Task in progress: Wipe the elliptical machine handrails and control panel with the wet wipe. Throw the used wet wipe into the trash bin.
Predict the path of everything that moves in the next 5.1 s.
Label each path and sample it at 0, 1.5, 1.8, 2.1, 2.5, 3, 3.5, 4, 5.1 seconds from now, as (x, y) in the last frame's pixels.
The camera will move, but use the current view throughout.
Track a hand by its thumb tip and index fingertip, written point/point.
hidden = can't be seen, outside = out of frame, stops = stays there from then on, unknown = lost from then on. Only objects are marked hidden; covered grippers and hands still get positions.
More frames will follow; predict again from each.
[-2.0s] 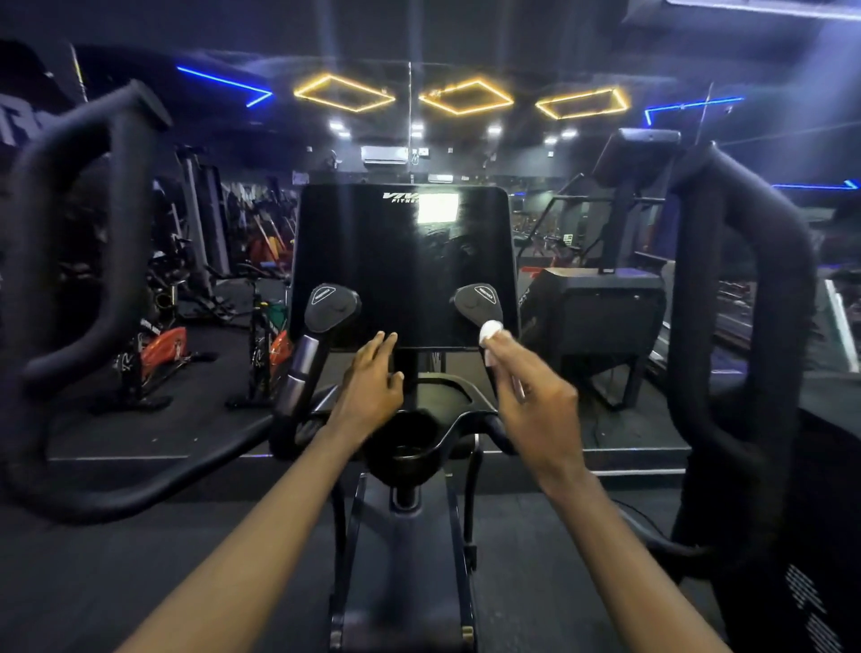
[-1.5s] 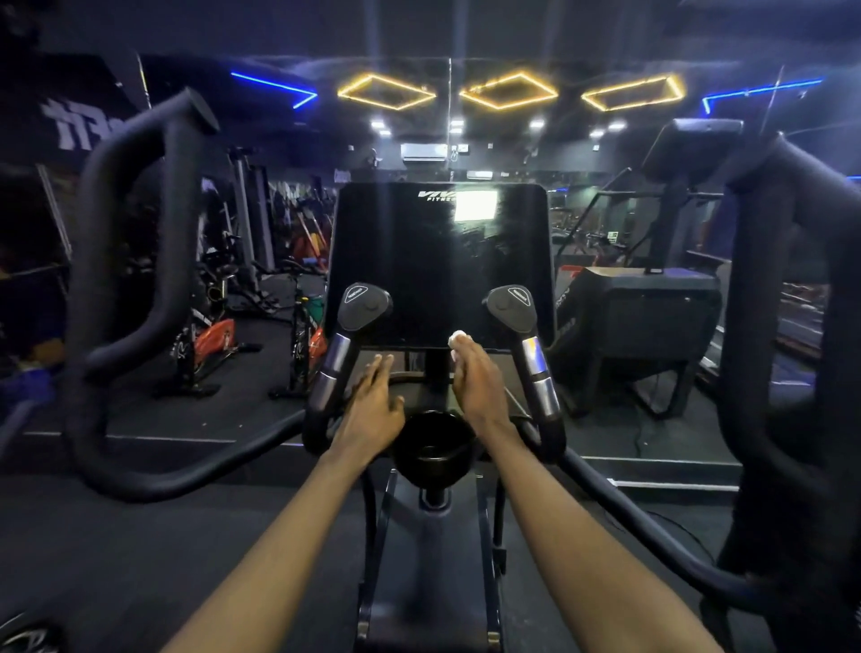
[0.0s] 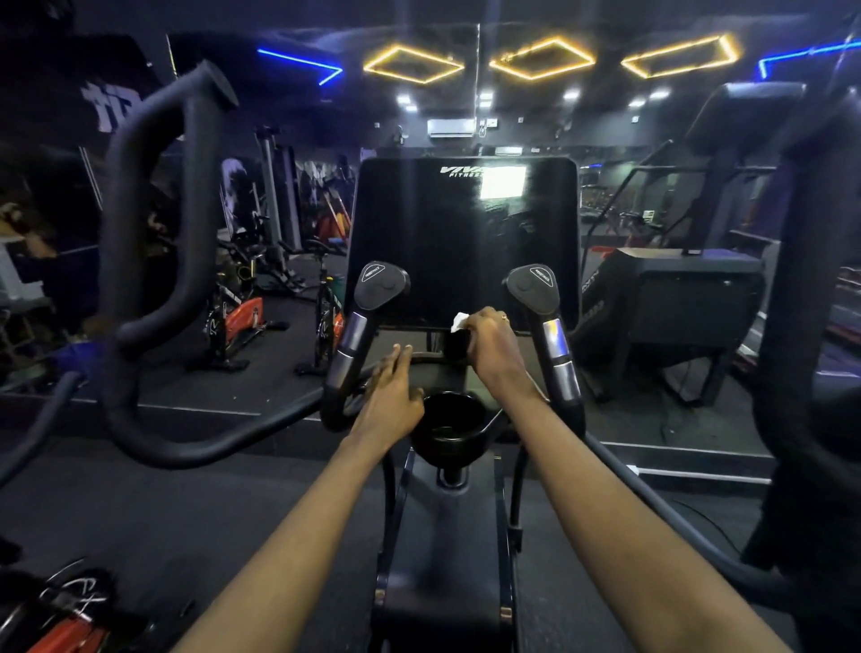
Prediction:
crumpled white wet wipe: (460, 322) (447, 452) (431, 500) (380, 580) outside hidden hidden hidden hidden
left hand: (416, 390)/(403, 343) (304, 551)/(294, 479) outside/(240, 589) outside unknown
right hand: (478, 336)/(468, 332) (451, 462)/(448, 457) (426, 508)/(426, 497) (371, 619)/(362, 573) outside unknown

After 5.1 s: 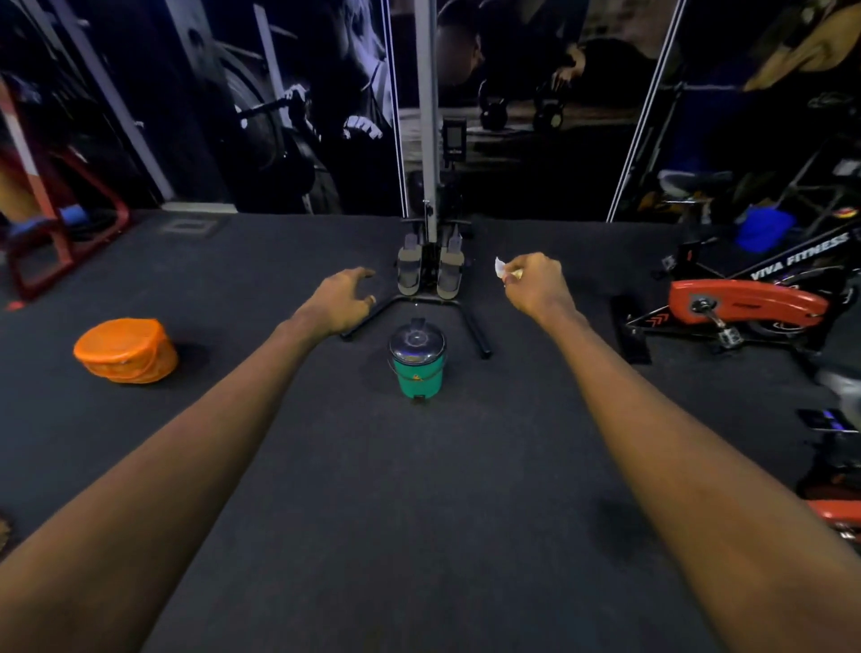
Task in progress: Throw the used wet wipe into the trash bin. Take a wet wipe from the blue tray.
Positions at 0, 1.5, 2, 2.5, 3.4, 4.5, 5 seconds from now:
crumpled white wet wipe: (504, 269) (431, 316) (429, 339) (427, 349) (417, 333) hidden hidden
round black trash bin lid: (417, 341) (417, 341) (416, 330) (415, 319) (413, 294) (413, 322) (413, 322)
right hand: (513, 275)/(506, 278) (430, 309)/(432, 323) (427, 334)/(428, 345) (426, 347)/(425, 353) (423, 334)/(424, 332) (470, 264)/(482, 268) (559, 230)/(578, 237)

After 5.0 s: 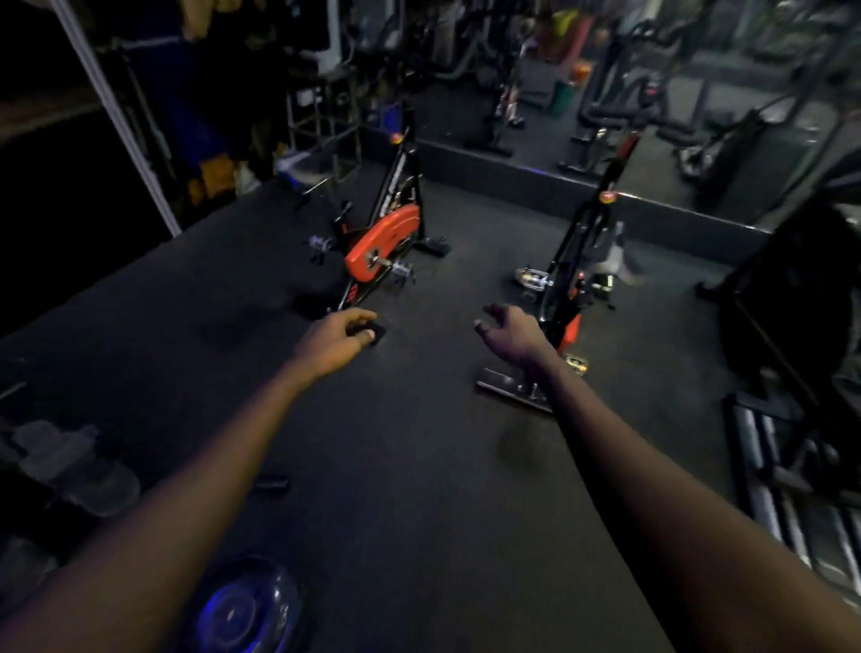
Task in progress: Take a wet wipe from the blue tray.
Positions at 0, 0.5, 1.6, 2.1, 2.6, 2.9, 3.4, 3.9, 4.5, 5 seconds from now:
left hand: (380, 333)/(386, 317) (772, 339)/(790, 310) unknown
right hand: (487, 323)/(497, 311) outside unknown

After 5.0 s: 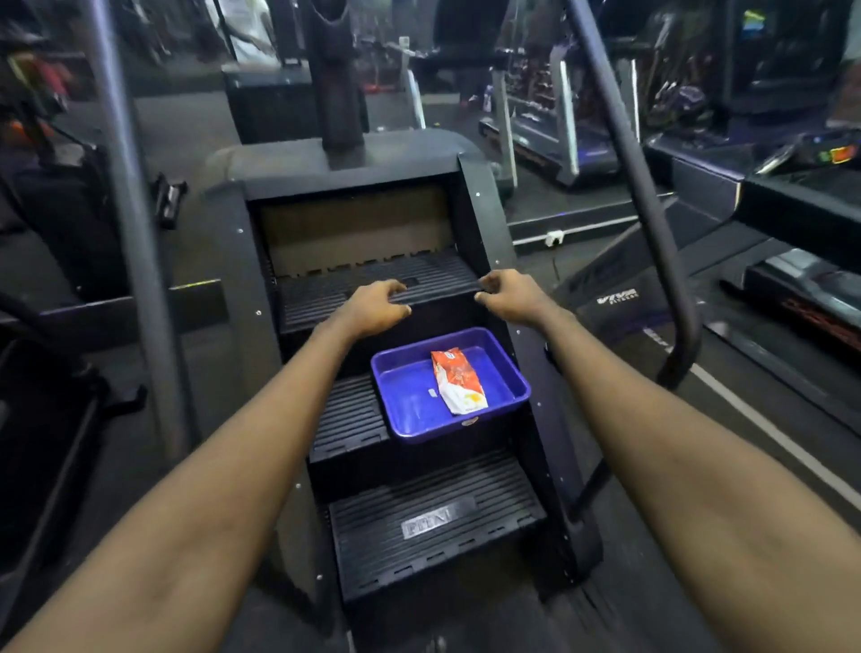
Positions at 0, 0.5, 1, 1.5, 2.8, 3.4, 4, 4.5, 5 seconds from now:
left hand: (407, 308)/(401, 288) (419, 362)/(416, 351) (426, 362)/(424, 353) (427, 358)/(424, 349) (426, 372)/(423, 362) (423, 372)/(420, 361) (421, 373)/(419, 362) (420, 373)/(415, 360) (415, 373)/(409, 361)
right hand: (478, 296)/(483, 287) (484, 380)/(480, 384) (472, 376)/(463, 370) (469, 375)/(463, 376) (468, 377)/(457, 371) (461, 367)/(456, 368) (468, 365)/(469, 363) (458, 375)/(459, 374) (472, 370)/(458, 369)

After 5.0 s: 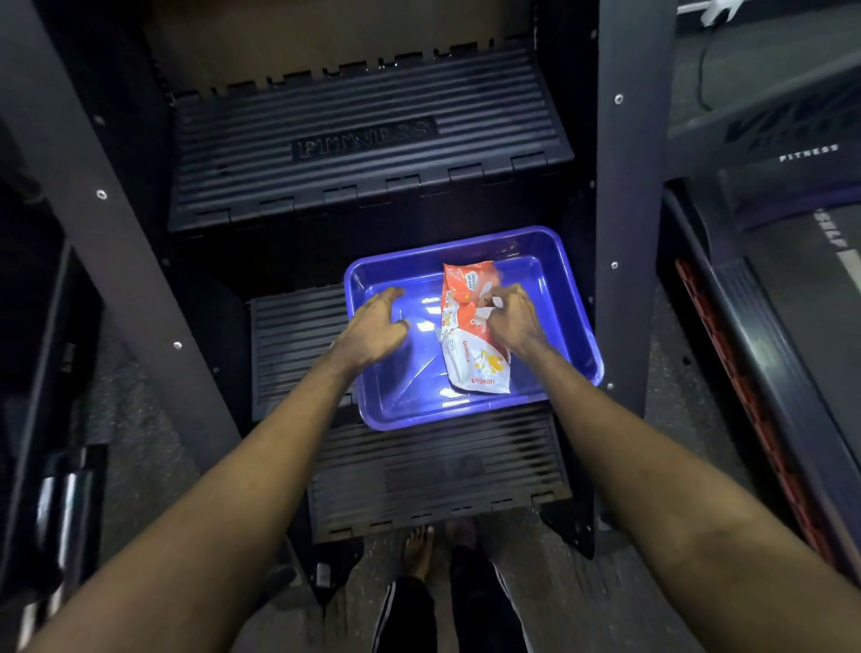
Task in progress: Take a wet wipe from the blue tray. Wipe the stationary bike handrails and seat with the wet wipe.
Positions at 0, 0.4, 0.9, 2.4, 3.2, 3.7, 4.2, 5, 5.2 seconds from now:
small white wet wipe: (490, 307) (504, 293) (513, 292) hidden hidden hidden hidden hidden hidden
left hand: (399, 324)/(396, 291) (387, 327)/(384, 290) (346, 363)/(339, 312) unknown
right hand: (505, 315)/(483, 305) (496, 300)/(497, 304) (509, 311)/(507, 305) unknown

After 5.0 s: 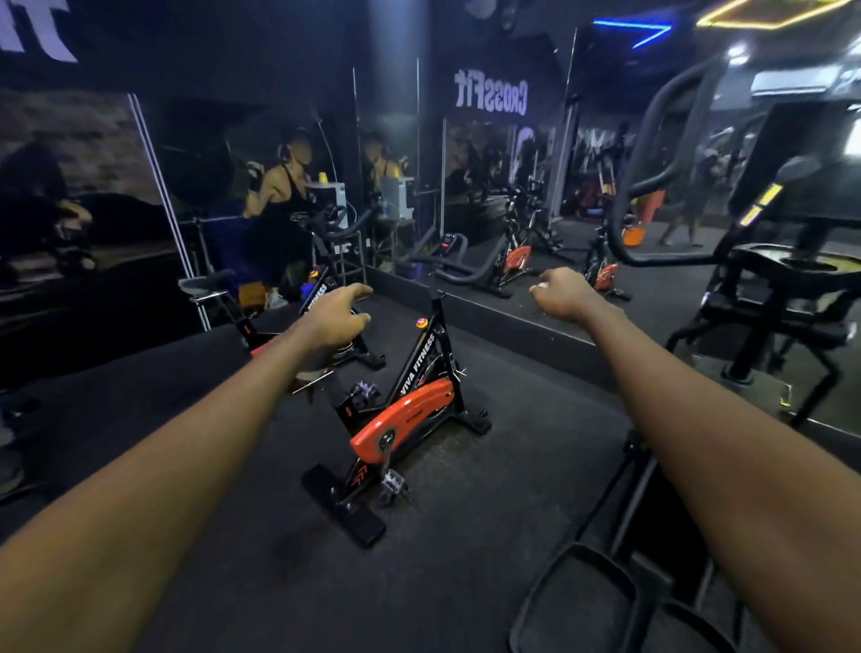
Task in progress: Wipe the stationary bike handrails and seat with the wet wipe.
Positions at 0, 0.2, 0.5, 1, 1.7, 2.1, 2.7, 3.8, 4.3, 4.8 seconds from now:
small white wet wipe: (540, 285) (507, 269) (477, 240) (478, 225) (469, 240) (463, 265) (445, 269) (438, 265) (442, 266) (456, 273)
left hand: (363, 313)/(367, 288) (358, 285)/(363, 266) (362, 255)/(368, 239) (400, 237)/(406, 226) (429, 247)/(434, 242) (434, 261)/(437, 261) (433, 266)/(435, 268) (425, 265)/(431, 267) (429, 268)/(433, 266) (443, 271)/(446, 271)
right hand: (535, 287)/(541, 294) (502, 271)/(509, 277) (474, 239)/(481, 246) (475, 222)/(478, 223) (468, 241)/(470, 242) (461, 267)/(461, 269) (447, 272)/(444, 270) (440, 270)/(438, 268) (444, 269)/(443, 267) (457, 275)/(457, 273)

